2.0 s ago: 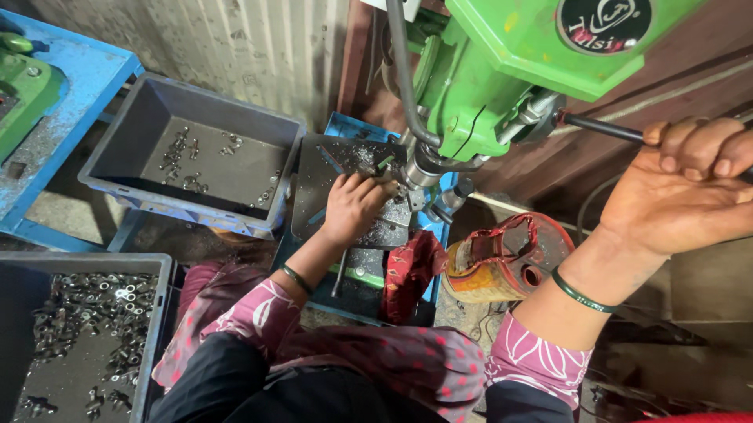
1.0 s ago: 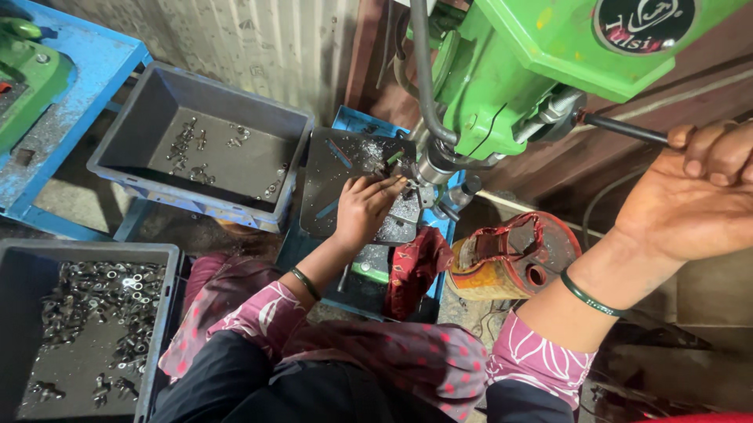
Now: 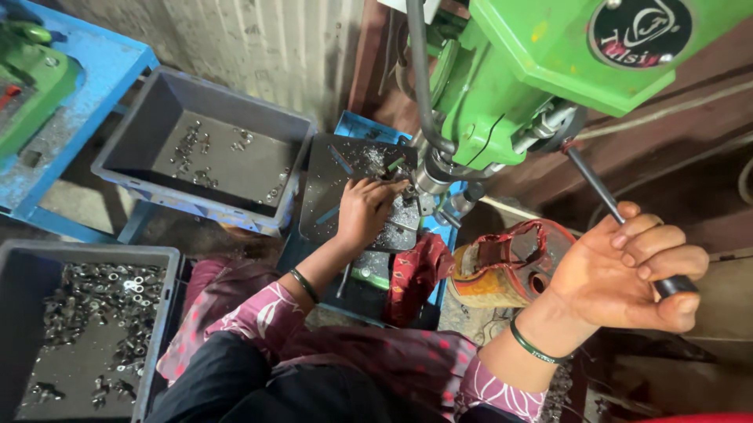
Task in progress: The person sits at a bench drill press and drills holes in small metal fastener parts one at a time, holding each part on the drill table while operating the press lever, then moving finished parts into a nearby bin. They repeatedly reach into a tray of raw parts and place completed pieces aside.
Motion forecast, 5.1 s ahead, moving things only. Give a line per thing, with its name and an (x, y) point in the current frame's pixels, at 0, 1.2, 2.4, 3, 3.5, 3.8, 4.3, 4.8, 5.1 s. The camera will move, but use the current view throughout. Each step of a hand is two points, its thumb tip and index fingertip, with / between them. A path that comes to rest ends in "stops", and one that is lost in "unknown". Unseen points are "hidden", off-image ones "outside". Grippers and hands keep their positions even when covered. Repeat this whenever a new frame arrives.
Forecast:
black drill press feed lever: (616, 213) (679, 112) (621, 207) (665, 129) (669, 129) (666, 130) (661, 132) (661, 168) (615, 210)
small metal fastener part: hidden hidden hidden hidden hidden (381, 192) (400, 195) (403, 189) (403, 189)
left hand: (390, 198)/(406, 184) (390, 198)/(392, 190) (374, 196)/(373, 172) (332, 189)/(322, 159) (351, 221)/(350, 202) (387, 205)/(383, 181) (393, 202)/(392, 186) (394, 197)/(398, 187) (383, 190)/(384, 179)
right hand: (700, 297)/(646, 274) outside/(750, 146) (717, 295)/(658, 262) outside/(729, 173) outside/(733, 174) outside/(730, 172) outside/(728, 174) outside/(706, 220) (700, 293)/(644, 272)

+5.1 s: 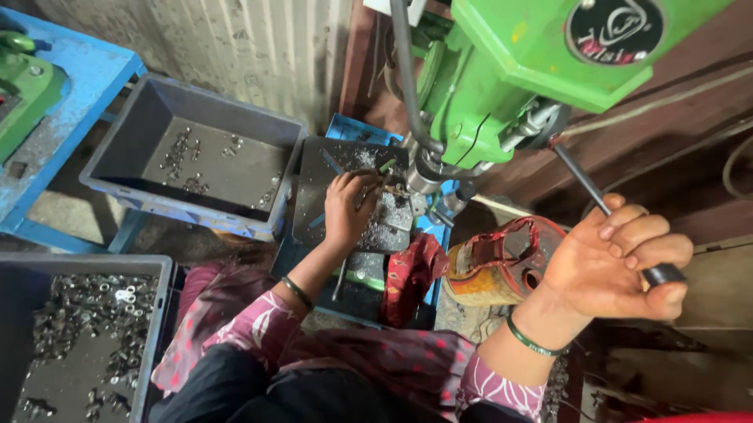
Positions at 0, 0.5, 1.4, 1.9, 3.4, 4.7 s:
black drill press feed lever: (604, 206) (602, 204) (660, 151) (603, 213) (667, 103) (604, 210)
left hand: (376, 192)/(376, 181) (351, 185)/(353, 177) (363, 195)/(364, 187) (357, 193)/(359, 184) (385, 200)/(385, 191) (390, 193)/(389, 186)
right hand: (688, 284)/(634, 265) (683, 287)/(629, 264) outside/(748, 196) (680, 285)/(649, 280) outside/(750, 123) (683, 282)/(651, 273)

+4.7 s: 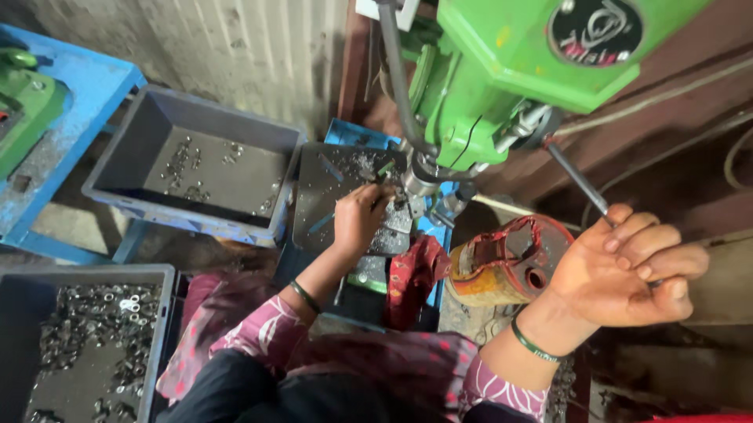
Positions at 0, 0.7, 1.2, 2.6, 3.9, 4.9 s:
black drill press feed lever: (602, 207) (661, 127) (662, 116) (658, 126) (632, 181) (659, 77)
small metal fastener part: (394, 192) (387, 190) (222, 194) stops
left hand: (390, 196)/(389, 189) (379, 192)/(382, 184) (375, 181)/(383, 165) (398, 200)/(390, 187) (360, 188)/(352, 164) (398, 199)/(396, 187)
right hand: (684, 277)/(652, 269) outside/(740, 172) outside/(742, 154) outside/(734, 177) (742, 226)/(690, 226) outside/(751, 91)

